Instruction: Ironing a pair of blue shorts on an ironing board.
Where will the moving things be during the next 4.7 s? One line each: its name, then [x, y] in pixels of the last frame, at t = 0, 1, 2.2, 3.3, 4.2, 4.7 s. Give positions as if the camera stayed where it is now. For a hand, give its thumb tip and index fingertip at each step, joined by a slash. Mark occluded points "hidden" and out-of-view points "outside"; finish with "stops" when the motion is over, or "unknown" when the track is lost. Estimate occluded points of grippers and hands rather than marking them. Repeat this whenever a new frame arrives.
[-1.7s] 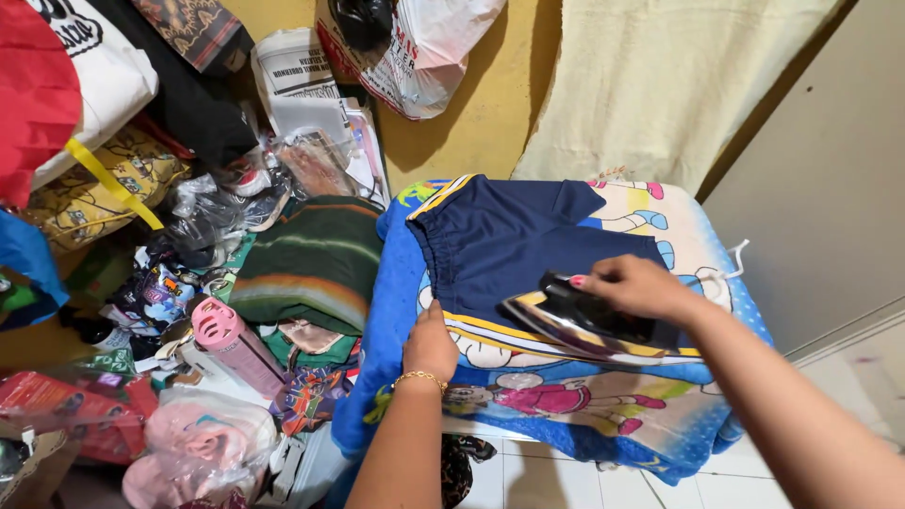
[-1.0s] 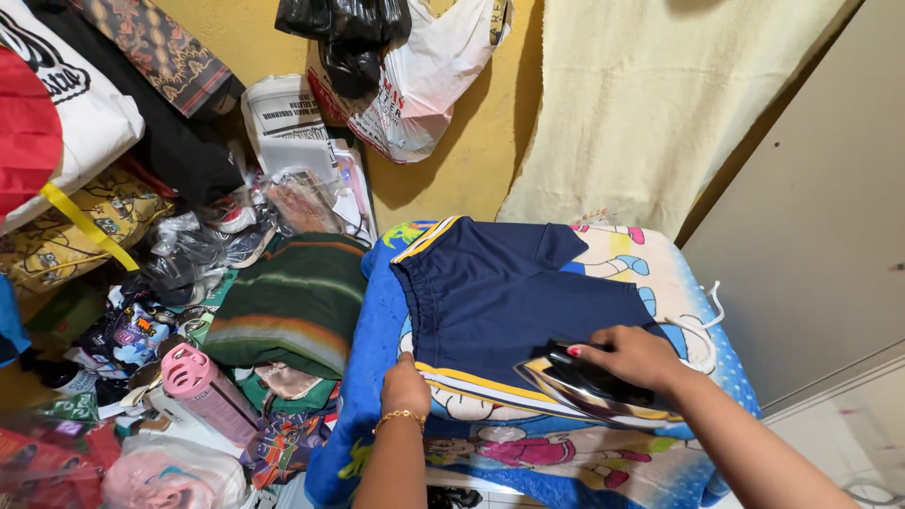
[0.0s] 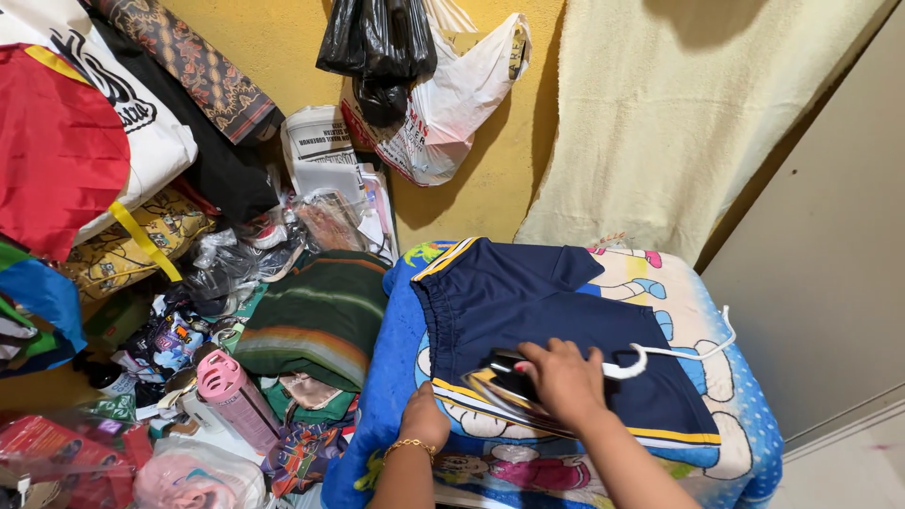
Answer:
black and chrome clothes iron: [529, 389] [505, 359] [537, 344] [521, 325] [597, 340] [526, 320]
navy shorts with yellow stripes: [544, 325] [541, 312] [538, 320] [531, 337] [521, 325] [529, 336]
left hand: [433, 410]/[428, 384] [444, 408]/[441, 373] [445, 397]/[447, 390] [446, 383]/[446, 362] [455, 379]/[451, 367] [448, 367]/[449, 354]
right hand: [528, 367]/[522, 349] [501, 340]/[506, 327] [528, 324]/[532, 312] [516, 305]/[521, 295] [589, 317]/[597, 309] [527, 299]/[532, 290]

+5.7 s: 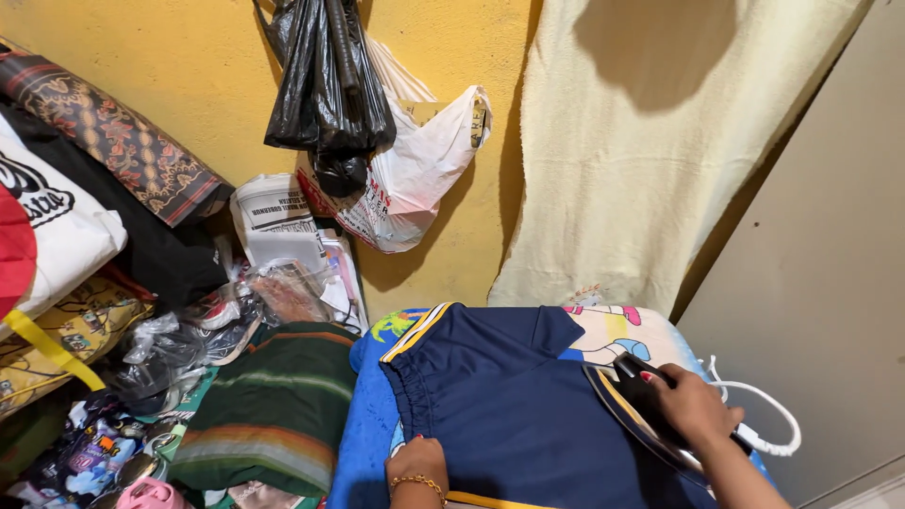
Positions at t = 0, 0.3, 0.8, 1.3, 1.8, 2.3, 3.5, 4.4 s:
black and chrome clothes iron: [653, 410] [577, 413] [649, 423] [687, 447] [629, 464] [708, 484] [720, 501] [702, 471]
left hand: [429, 479]/[428, 463] [429, 468]/[429, 456] [429, 476]/[426, 457] [463, 442]/[458, 442] [516, 463]/[505, 419] [507, 452]/[498, 410] [470, 453]/[463, 413] [476, 447]/[478, 406]
right hand: [654, 379]/[661, 375] [572, 389]/[581, 381] [636, 389]/[649, 382] [690, 411]/[704, 406] [625, 429]/[639, 419] [705, 438]/[720, 437] [708, 464]/[716, 459] [700, 428]/[725, 426]

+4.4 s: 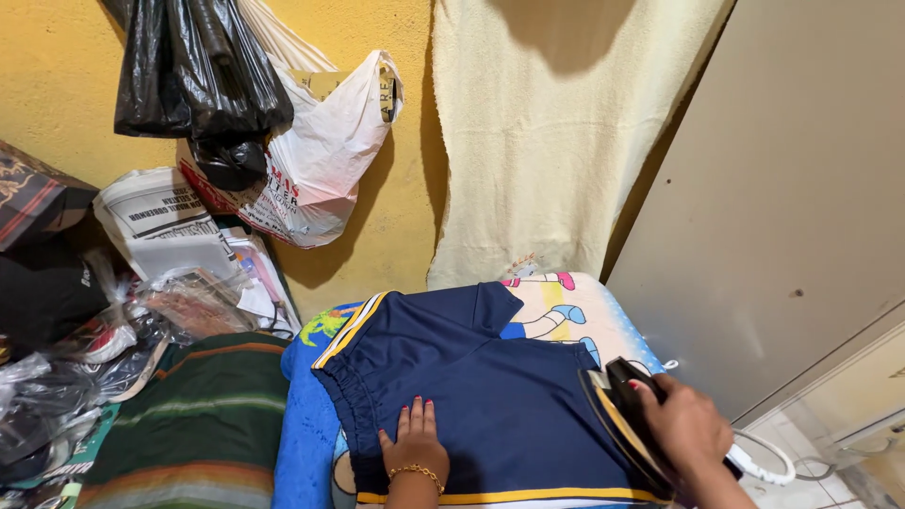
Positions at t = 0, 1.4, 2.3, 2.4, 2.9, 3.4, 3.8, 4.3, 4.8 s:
black and chrome clothes iron: [641, 424] [654, 339] [600, 348] [581, 366] [558, 407] [637, 409] [538, 404] [605, 389] [535, 385]
navy shorts with yellow stripes: [474, 396] [466, 371] [473, 390] stops
left hand: [428, 443]/[426, 400] [573, 354]/[575, 357] [465, 374]/[463, 359] [449, 395]/[444, 382] [445, 433]/[429, 394] stops
right hand: [636, 385]/[656, 378] [657, 305]/[662, 302] [600, 314]/[607, 311] [577, 330]/[579, 326] [544, 377]/[556, 369] [634, 365]/[648, 359] [534, 371]/[544, 362] [595, 354]/[608, 349] [531, 353]/[543, 345]

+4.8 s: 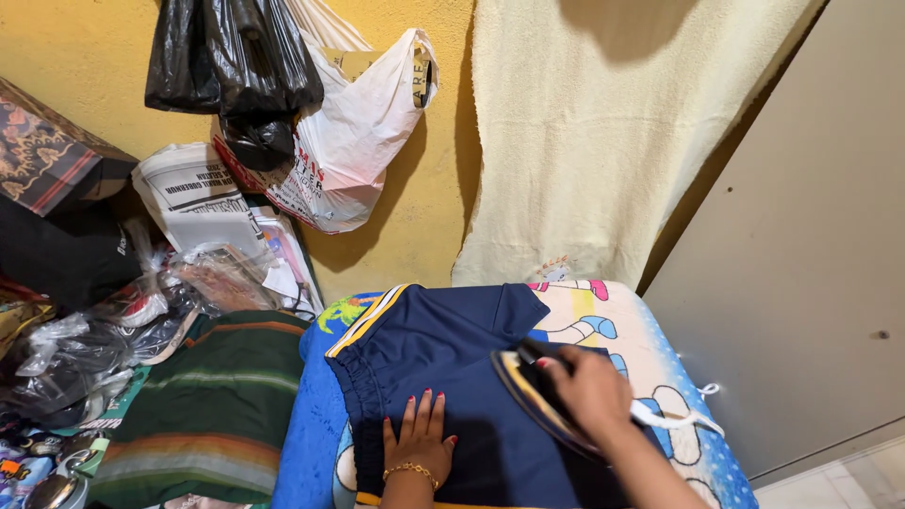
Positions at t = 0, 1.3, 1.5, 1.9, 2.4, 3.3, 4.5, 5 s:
black and chrome clothes iron: [549, 397] [592, 441] [646, 447] [645, 444] [505, 495] [605, 507] [612, 384] [661, 341]
left hand: [452, 438]/[440, 394] [453, 437]/[438, 394] [452, 437]/[439, 394] [432, 422]/[440, 400] [386, 433]/[404, 404] [389, 437]/[396, 405] [390, 446]/[376, 402] [387, 439]/[376, 402]
right hand: [547, 362]/[562, 355] [586, 404]/[605, 404] [645, 399]/[666, 405] [651, 402]/[665, 399] [507, 478]/[506, 447] [594, 490]/[599, 464] [598, 356]/[612, 347] [670, 301]/[667, 304]

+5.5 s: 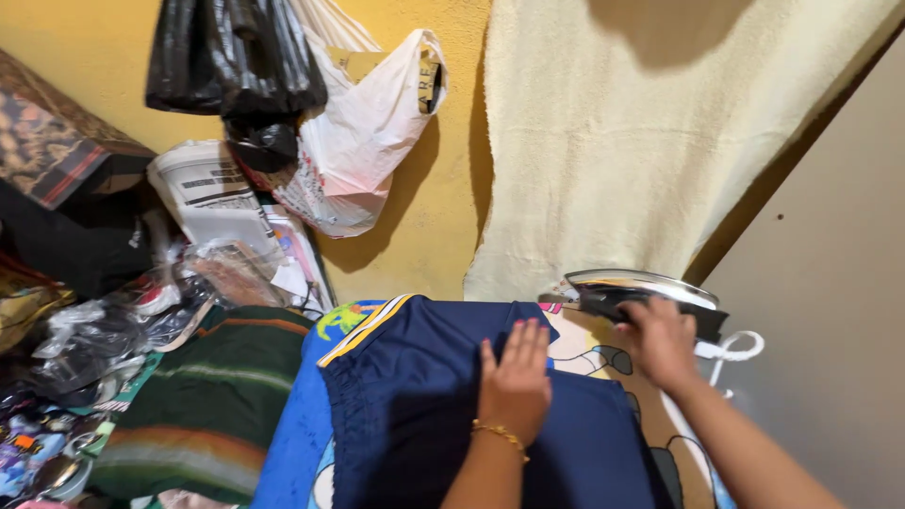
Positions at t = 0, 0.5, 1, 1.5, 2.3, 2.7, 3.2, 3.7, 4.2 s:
black and chrome clothes iron: [643, 301] [627, 343] stops
navy shorts with yellow stripes: [460, 403] [460, 403] [460, 403] [489, 441] [486, 452] [467, 435] [467, 435] [441, 436] [437, 427]
left hand: [545, 378]/[541, 327] [573, 398]/[571, 345] [494, 503]/[474, 435] outside/[478, 487] outside [414, 459]/[404, 418] [400, 474]/[396, 428] [333, 473]/[336, 447] [335, 480]/[332, 445]
right hand: [628, 333]/[623, 308] [598, 373]/[593, 350] outside/[561, 467] outside/[570, 508] unknown

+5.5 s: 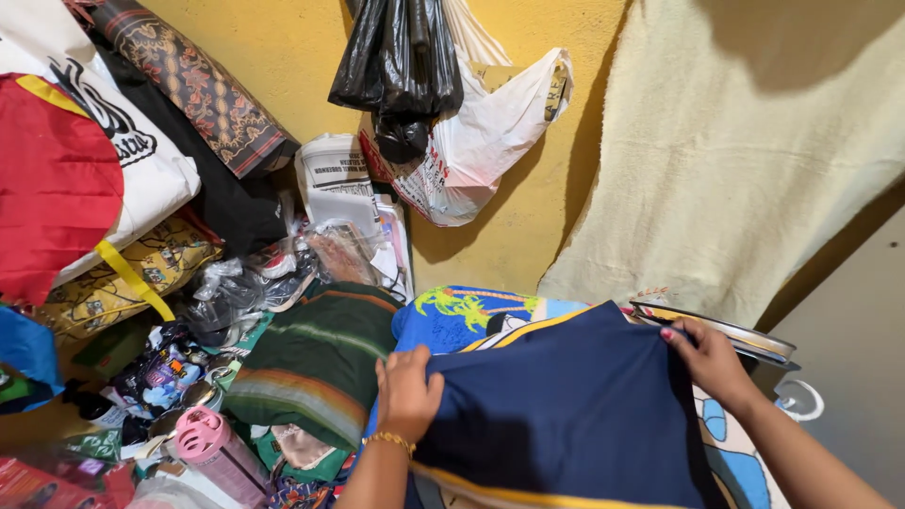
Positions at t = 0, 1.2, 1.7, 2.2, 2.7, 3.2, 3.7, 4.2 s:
navy shorts with yellow stripes: [566, 410] [637, 306] [581, 408] [580, 449] [572, 452] [569, 452] [570, 446] [576, 451]
left hand: [436, 374]/[427, 363] [481, 272]/[473, 251] [447, 408]/[457, 401] [451, 462]/[449, 432] [473, 396]/[479, 372] [472, 392]/[467, 376] [466, 381]/[456, 361] [475, 400]/[469, 360]
right hand: [665, 333]/[669, 342] [822, 239]/[806, 272] [710, 432]/[714, 447] outside [646, 431]/[656, 401] [628, 393]/[633, 379] [655, 391]/[671, 369] [673, 453]/[700, 417]

